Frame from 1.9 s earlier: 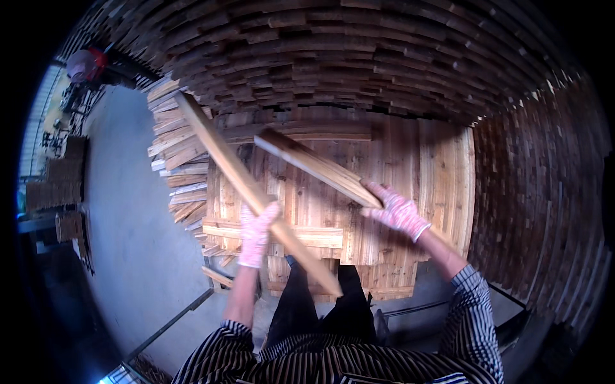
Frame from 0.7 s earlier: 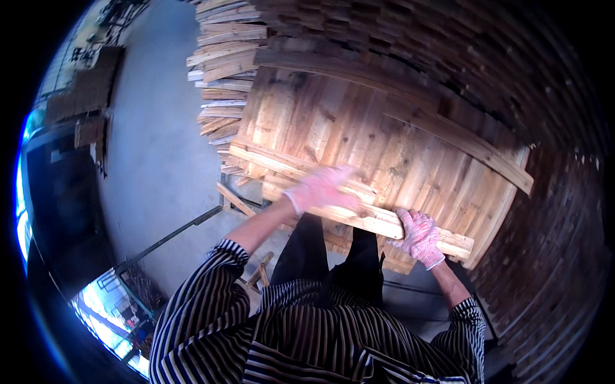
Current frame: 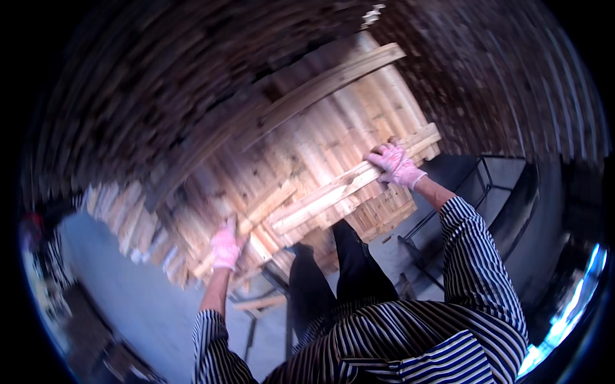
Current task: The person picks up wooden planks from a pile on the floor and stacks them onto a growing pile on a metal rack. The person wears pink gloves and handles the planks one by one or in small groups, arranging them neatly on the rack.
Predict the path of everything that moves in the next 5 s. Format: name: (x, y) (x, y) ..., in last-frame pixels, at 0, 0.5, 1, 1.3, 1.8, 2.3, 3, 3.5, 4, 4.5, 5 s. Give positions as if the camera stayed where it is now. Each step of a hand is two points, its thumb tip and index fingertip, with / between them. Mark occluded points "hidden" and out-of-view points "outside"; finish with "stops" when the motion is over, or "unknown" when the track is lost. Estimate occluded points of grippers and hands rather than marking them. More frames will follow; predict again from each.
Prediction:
brown wooden planks: (322, 88) (317, 95) (287, 99) (289, 99) (301, 93) (304, 84) stops
dark wooden plank: (207, 149) (203, 152) (208, 132) (195, 146) (186, 149) stops
left hand: (247, 238)/(234, 214) (206, 183)/(185, 164) (186, 175)/(172, 156) (179, 175)/(159, 163) (269, 312)/(251, 312) (263, 289)/(246, 282) (261, 263)/(245, 241) (306, 124)/(289, 118) (345, 135)/(308, 118) (375, 124)/(331, 111) (288, 256)/(285, 246)
right hand: (381, 176)/(368, 157) (330, 116)/(322, 87) (291, 105)/(279, 90) (287, 109)/(276, 84) (296, 111)/(287, 84) (293, 162)/(290, 144) (301, 142)/(313, 119) (366, 83)/(386, 76) (374, 95)/(391, 91) (379, 96)/(399, 87) (348, 98)/(365, 74)

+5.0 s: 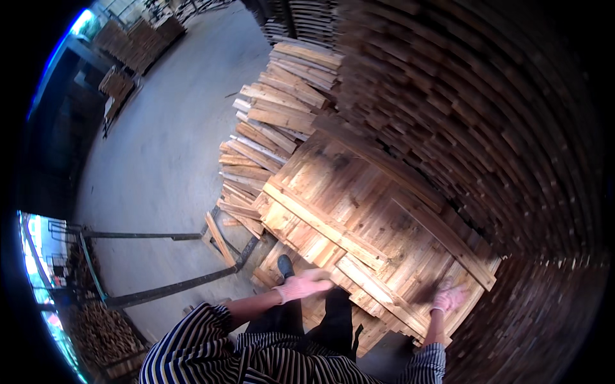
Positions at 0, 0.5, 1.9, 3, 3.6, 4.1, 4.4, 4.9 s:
left hand: (331, 286)/(331, 277) (226, 313)/(222, 311) (171, 305)/(172, 307) (287, 222)/(281, 199) (284, 223)/(273, 194) (284, 213)/(273, 189) (262, 226)/(244, 215) (247, 265)/(240, 268)
right hand: (450, 277)/(470, 280) (295, 259)/(309, 235) (278, 247)/(296, 239) (280, 155)/(289, 152) (293, 162)/(300, 161) (295, 154)/(297, 151) (303, 162)/(310, 155) (285, 171)/(290, 158)

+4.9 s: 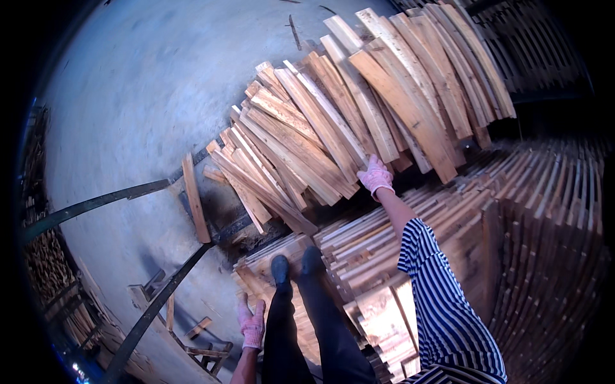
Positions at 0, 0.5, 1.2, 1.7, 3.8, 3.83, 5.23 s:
small bundle of wooden planks: (325, 120) (321, 125) (304, 185) (343, 296) (438, 286) (437, 280) (442, 278)
left hand: (262, 302)/(244, 293) (339, 152)/(316, 154) (284, 187)/(295, 188) (329, 256)/(340, 219) (436, 318)/(445, 268) (444, 309)/(451, 258) (345, 309)/(326, 283)
right hand: (360, 174)/(374, 157) (350, 176)/(364, 161) (305, 191)/(336, 177) outside/(399, 365) (438, 367)/(452, 368) (438, 363)/(452, 362) (456, 266)/(474, 259)

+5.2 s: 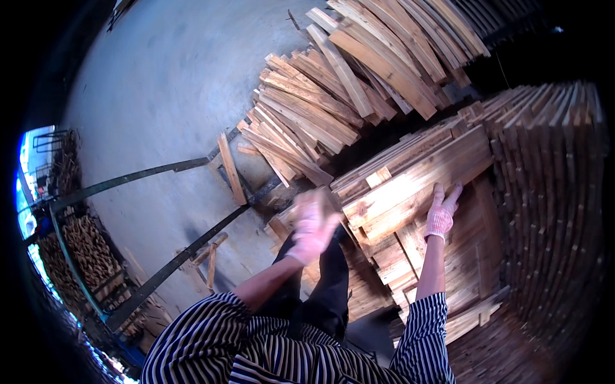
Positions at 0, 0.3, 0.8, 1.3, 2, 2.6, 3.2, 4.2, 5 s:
small bundle of wooden planks: (418, 187) (424, 169) stops
narrow reddish wooden plank: (286, 156) (286, 156) (286, 156) (277, 156) (247, 176) stops
bundle of pale wooden planks: hidden hidden (284, 133) (284, 133) (290, 148) (273, 160) (277, 177) (433, 63) (516, 196)
left hand: (340, 218)/(322, 192) (280, 219)/(271, 214) (303, 198)/(297, 200) (310, 161)/(306, 171) (294, 180)/(288, 179) (269, 181)/(287, 180) (293, 207)/(299, 207) (359, 208)/(374, 152) (491, 270)/(503, 231)
right hand: (440, 185)/(463, 183) (445, 186)/(466, 184) (453, 194)/(472, 187) (302, 230)/(310, 215) (317, 171)/(337, 166) (273, 183)/(292, 169) (281, 194)/(301, 188) (382, 281)/(501, 176) (465, 278)/(509, 243)

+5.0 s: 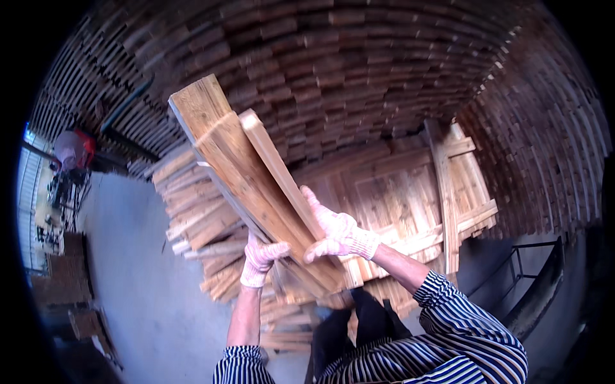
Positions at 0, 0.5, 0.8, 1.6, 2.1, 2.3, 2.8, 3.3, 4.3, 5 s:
bundle of pale wooden planks: (259, 192) (290, 261) (289, 260) (309, 254) (311, 259) (332, 218) (320, 225) (323, 217) stops
bundle of wide wooden planks: (244, 281) (244, 281) (244, 281) (244, 281) (244, 281) (244, 281) (244, 281) (244, 281) (248, 277) (257, 295)
left hand: (289, 245)/(279, 213) (279, 251)/(283, 248) (279, 251)/(283, 246) (284, 233)/(298, 234) (290, 230)/(309, 236) (315, 223)/(302, 222) (275, 241)/(263, 245) (261, 331)/(259, 328) (252, 281)/(261, 284) (257, 311)/(265, 299)
right hand: (306, 260)/(308, 189) (321, 230)/(333, 208) (292, 241)/(301, 218) (295, 259)/(310, 229) (361, 239)/(379, 211) (331, 248)/(346, 219) (327, 220)/(336, 201) (336, 210)/(347, 192) (245, 270)/(238, 252) (261, 295)/(261, 278)

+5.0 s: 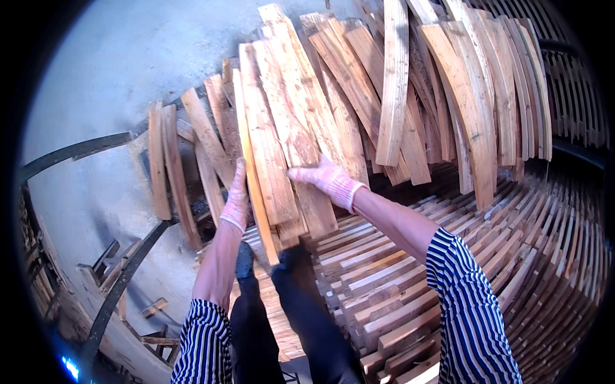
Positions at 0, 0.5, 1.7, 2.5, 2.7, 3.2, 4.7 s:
bundle of wide wooden planks: (279, 154) (333, 336) (528, 376) (452, 338) (465, 345) (454, 336) (454, 330)
reddish wooden plank: hidden hidden hidden (422, 374) (420, 377) (443, 349) (435, 361)
left hand: (239, 160)/(263, 161) (250, 304)/(281, 270) outside/(514, 375) (493, 317)/(477, 300) (499, 332)/(487, 304) (495, 312)/(478, 295) (505, 318)/(489, 290)
right hand: (289, 175)/(316, 158) (366, 350)/(353, 284) outside/(499, 363) (431, 371)/(442, 373) (433, 372)/(445, 371) (455, 348)/(458, 343) (420, 375)/(427, 375)

